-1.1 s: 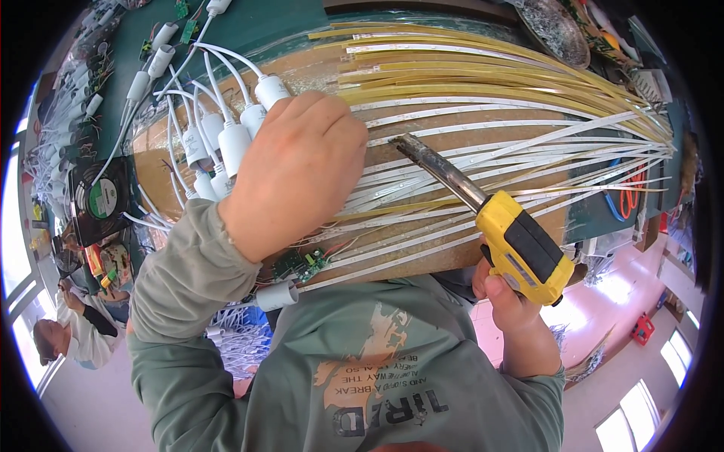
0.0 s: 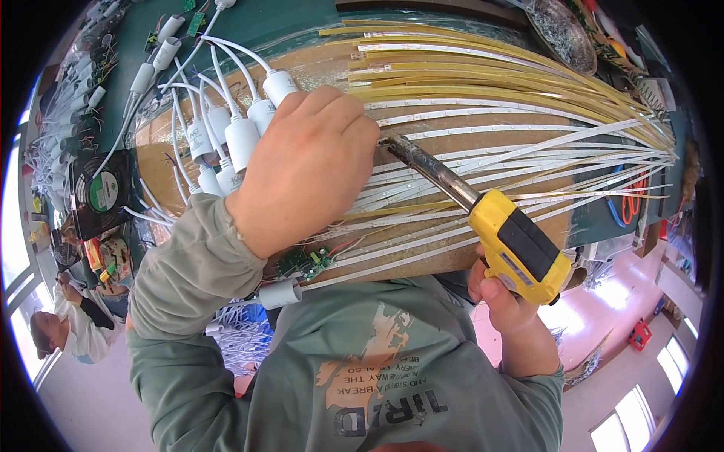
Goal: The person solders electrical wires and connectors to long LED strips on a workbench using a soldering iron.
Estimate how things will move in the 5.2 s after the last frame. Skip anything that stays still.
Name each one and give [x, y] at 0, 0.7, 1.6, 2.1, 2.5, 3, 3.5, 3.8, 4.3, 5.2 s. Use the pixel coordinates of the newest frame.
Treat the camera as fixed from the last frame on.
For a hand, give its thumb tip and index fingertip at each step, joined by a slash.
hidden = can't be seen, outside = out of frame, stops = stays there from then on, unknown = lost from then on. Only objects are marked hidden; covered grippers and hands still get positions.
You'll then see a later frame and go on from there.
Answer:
yellow soldering gun: [515, 241] [641, 158] [577, 213] [578, 216] [576, 215] [570, 209] [573, 192] [525, 130] [548, 138] [541, 212]
white connector with cable and circuit board: [279, 87] [281, 86] [282, 86] [281, 87] [287, 105] [294, 107] stops
white connector with cable and circuit board: [225, 2] [225, 2] [225, 2] [225, 2] [225, 2] outside [322, 18] [372, 173] [355, 195] [261, 119]
long white LED strip: [503, 128] [503, 128] [503, 128] [503, 128] [498, 145] stops
left hand: [360, 150]/[363, 141] [359, 151]/[361, 147] [362, 149]/[363, 142] [360, 151]/[363, 142] [333, 186]/[339, 172] outside [317, 22]/outside [384, 195]/[438, 164] [403, 196]/[434, 172] [324, 152]/[343, 130]
right hand: [480, 287]/[484, 238] [608, 170]/[606, 145] [536, 251]/[528, 177] [537, 253]/[528, 179] [536, 253]/[528, 179] [534, 242]/[527, 179] [510, 220]/[529, 165] [454, 190]/[462, 138] [450, 193]/[478, 125] [474, 251]/[492, 194]

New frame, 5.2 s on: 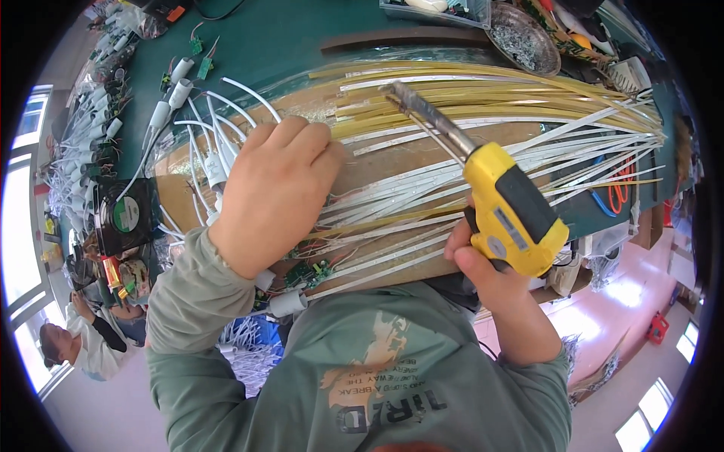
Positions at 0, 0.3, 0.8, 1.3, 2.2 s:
yellow soldering gun: [511, 209] [505, 225] [508, 225] [499, 239] [509, 228]
white connector with cable and circuit board: [266, 153] [257, 147] [242, 139] [258, 127] [236, 133]
left hand: [318, 178]/[332, 159] [263, 144]/[279, 121] [324, 160]/[340, 145] [329, 168]/[344, 154] [309, 160]/[309, 153]
right hand: [454, 251]/[466, 200] [453, 268]/[463, 211] [457, 269]/[463, 213] [452, 284]/[458, 233] [465, 273]/[468, 220]

